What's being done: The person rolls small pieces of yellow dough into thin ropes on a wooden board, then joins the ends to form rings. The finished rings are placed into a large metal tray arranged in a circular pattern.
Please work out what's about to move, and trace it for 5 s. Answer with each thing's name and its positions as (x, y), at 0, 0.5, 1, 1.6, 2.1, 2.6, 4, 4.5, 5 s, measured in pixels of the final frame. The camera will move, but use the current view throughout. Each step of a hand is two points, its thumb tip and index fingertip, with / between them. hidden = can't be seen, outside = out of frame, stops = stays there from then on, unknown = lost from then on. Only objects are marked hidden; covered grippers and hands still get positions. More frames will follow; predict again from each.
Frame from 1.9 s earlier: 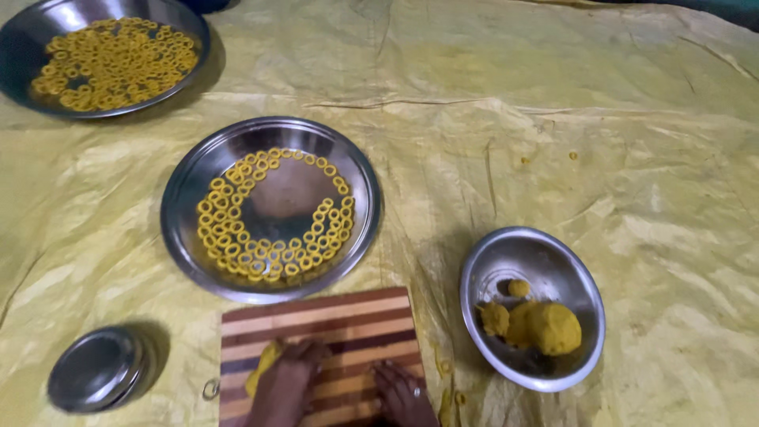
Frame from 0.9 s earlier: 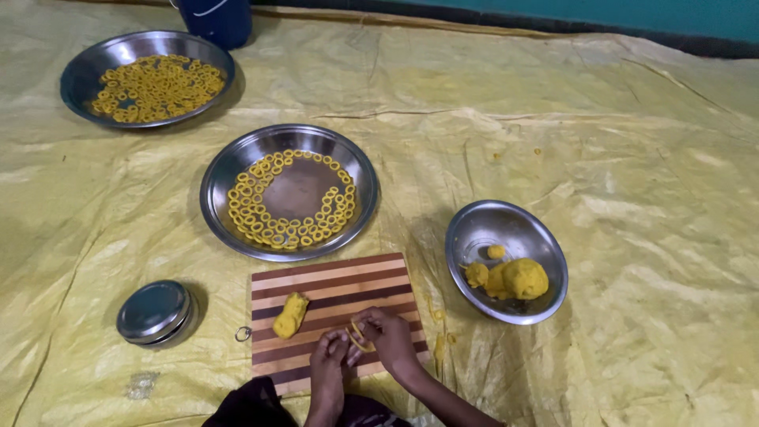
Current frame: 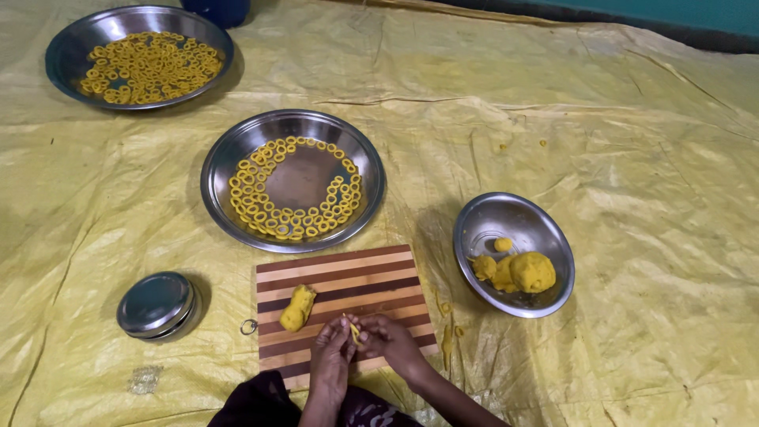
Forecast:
small piece of yellow dough: (355, 332) (360, 334) (367, 327) (390, 319) (407, 314) hidden hidden hidden hidden
left hand: (345, 321)/(350, 319) (352, 324)/(349, 318) (361, 331)/(367, 324) (316, 287)/(318, 282) (294, 263)/(293, 258) (302, 274)/(308, 273) (309, 276)/(316, 276) stops
right hand: (364, 336)/(360, 325) (356, 351)/(364, 320) (373, 332)/(378, 314) (393, 308)/(387, 301) (413, 298)/(405, 290) (358, 346)/(356, 303) (359, 308)/(366, 272) (401, 333)/(404, 301) (384, 264)/(399, 236)

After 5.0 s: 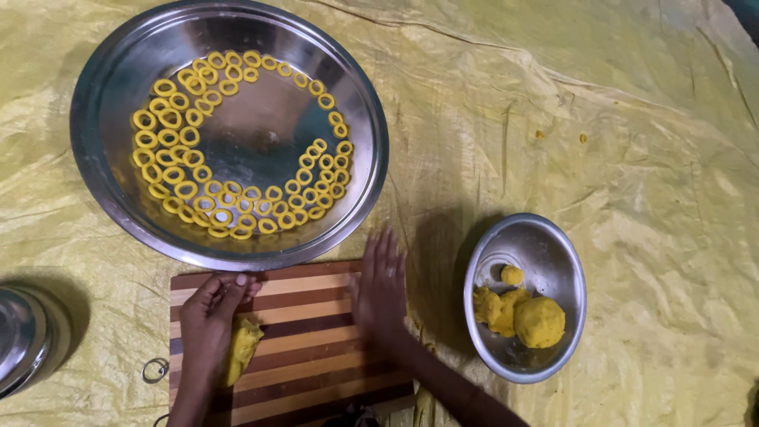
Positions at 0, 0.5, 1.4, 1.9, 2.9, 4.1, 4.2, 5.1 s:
small piece of yellow dough: hidden hidden (345, 361) (344, 358) (341, 352) (344, 341) (345, 344) (258, 300)
left hand: (239, 279)/(248, 277) (239, 278)/(248, 276) (240, 276)/(250, 275) (245, 279)/(255, 275) (329, 342)/(336, 336) (335, 351)/(337, 341) (338, 354)/(342, 343) (241, 309)/(256, 294)
right hand: (349, 271)/(377, 235) (334, 377)/(342, 351) (315, 390)/(331, 351) (343, 246)/(364, 217) (351, 366)/(355, 354) (353, 358)/(358, 342) (355, 354)/(359, 340) (313, 362)/(297, 343)

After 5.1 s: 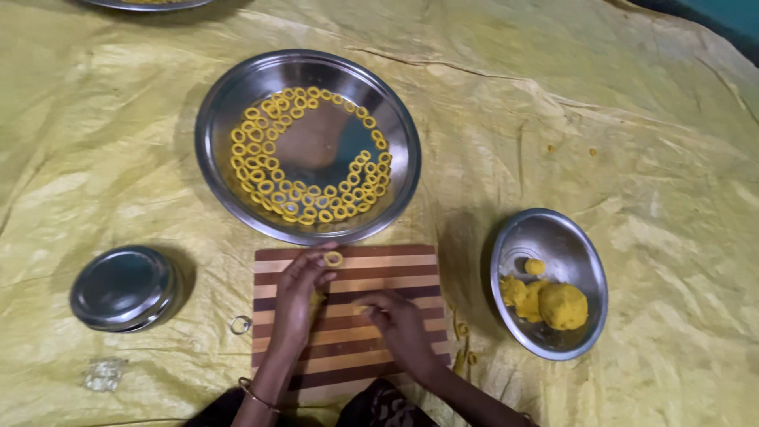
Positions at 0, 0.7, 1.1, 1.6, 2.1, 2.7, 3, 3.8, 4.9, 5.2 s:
small piece of yellow dough: (333, 259) (326, 286) (327, 286) (333, 283) (338, 280) (348, 283) (352, 286) (359, 298) (359, 286) (358, 282)
left hand: (323, 261)/(333, 252) (294, 252)/(307, 245) (290, 252)/(301, 246) (318, 262)/(325, 254) (328, 271)/(334, 258) (347, 289)/(350, 271) (342, 284)/(347, 276) (352, 294)/(355, 286) (354, 291)/(353, 288) (352, 284)/(354, 282)
right hand: (374, 316)/(361, 301) (339, 349)/(318, 323) (345, 297)/(334, 277) (343, 283)/(344, 277) (344, 282)/(351, 262) (353, 287)/(359, 264) (387, 293)/(395, 269) (393, 322)/(392, 306) stops

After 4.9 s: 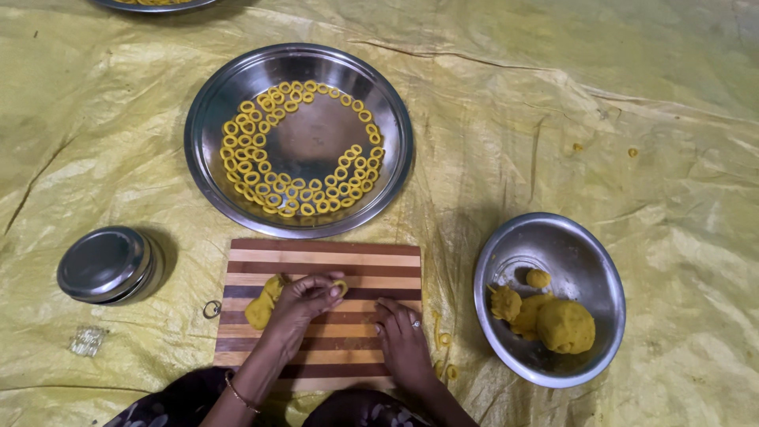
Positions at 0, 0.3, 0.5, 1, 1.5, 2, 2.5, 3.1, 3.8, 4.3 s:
small piece of yellow dough: (339, 288) (336, 284) (333, 287) (329, 278) (325, 279) (326, 237) hidden hidden hidden hidden
left hand: (336, 292)/(335, 290) (333, 286)/(336, 283) (333, 283)/(337, 282) (321, 274)/(330, 276) (316, 265)/(332, 268) (322, 242)/(327, 239) (362, 145)/(368, 139) (341, 173)/(354, 164) (270, 310)/(260, 291) (312, 312)/(308, 293)
right hand: (378, 329)/(380, 310) (378, 328)/(379, 311) (378, 328)/(380, 310) (378, 328)/(379, 310) (377, 328)/(379, 311) (377, 330)/(376, 309) (383, 330)/(383, 312) (381, 330)/(379, 309) (382, 330)/(384, 317) (329, 306)/(329, 299)

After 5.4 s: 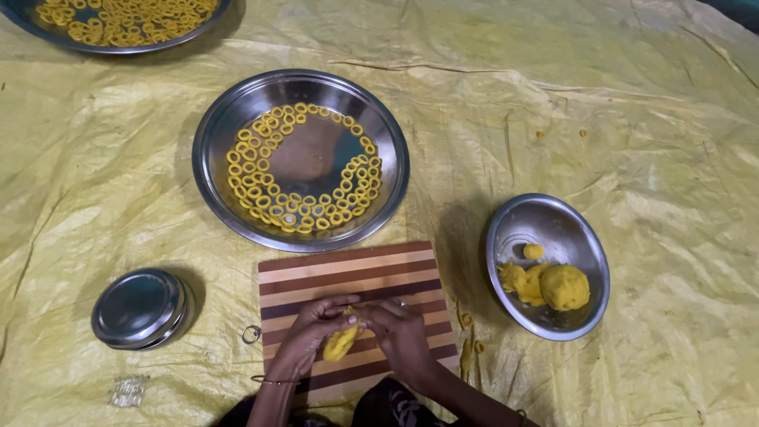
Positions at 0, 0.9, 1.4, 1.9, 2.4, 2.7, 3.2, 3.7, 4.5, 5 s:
oblong lump of yellow dough: (340, 339) (305, 291) (309, 307) stops
left hand: (355, 319)/(359, 300) (321, 286)/(299, 265) (366, 306)/(376, 295) (404, 318)/(400, 310) (375, 289)/(382, 280) (360, 285)/(360, 275) (359, 286)/(358, 275) (359, 287)/(359, 275) (368, 280)/(363, 266) (453, 312)/(453, 292)
right hand: (365, 321)/(356, 310) (412, 323)/(403, 308) (411, 334)/(413, 323) (413, 329)/(423, 318) (401, 282)/(411, 253) (360, 339)/(376, 290) (371, 339)/(394, 293) (397, 260)/(419, 227) (392, 264)/(413, 235) (393, 259)/(416, 229)

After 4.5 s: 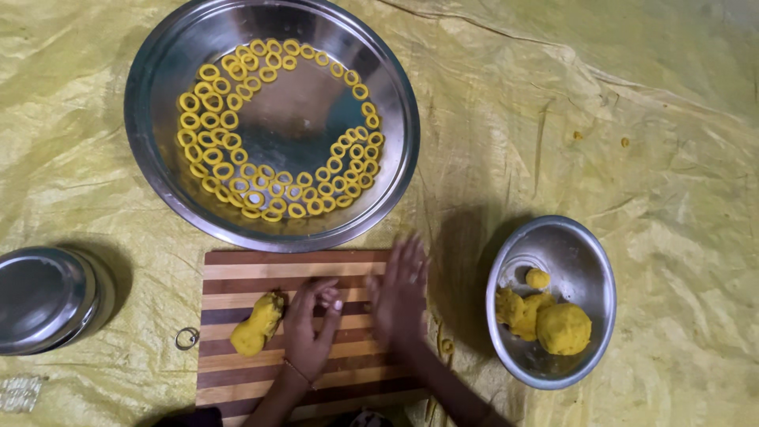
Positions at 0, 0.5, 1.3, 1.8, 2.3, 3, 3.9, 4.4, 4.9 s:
small piece of yellow dough: hidden hidden (360, 311) (363, 375) (379, 281) hidden (365, 343) (384, 326) (374, 321)
left hand: (338, 298)/(335, 278) (435, 373)/(440, 345) outside/(441, 426) (227, 310)/(228, 283) (168, 249)/(169, 233) (169, 245)/(172, 229) (366, 328)/(374, 317) (360, 329)/(365, 321) (364, 331)/(366, 322)
right hand: (371, 273)/(403, 241) (374, 267)/(408, 237) (365, 276)/(400, 246) (315, 392)/(342, 363) (391, 229)/(423, 198) (370, 249)/(400, 219) (382, 346)/(384, 338) (411, 329)/(406, 316) (412, 335)/(406, 322)

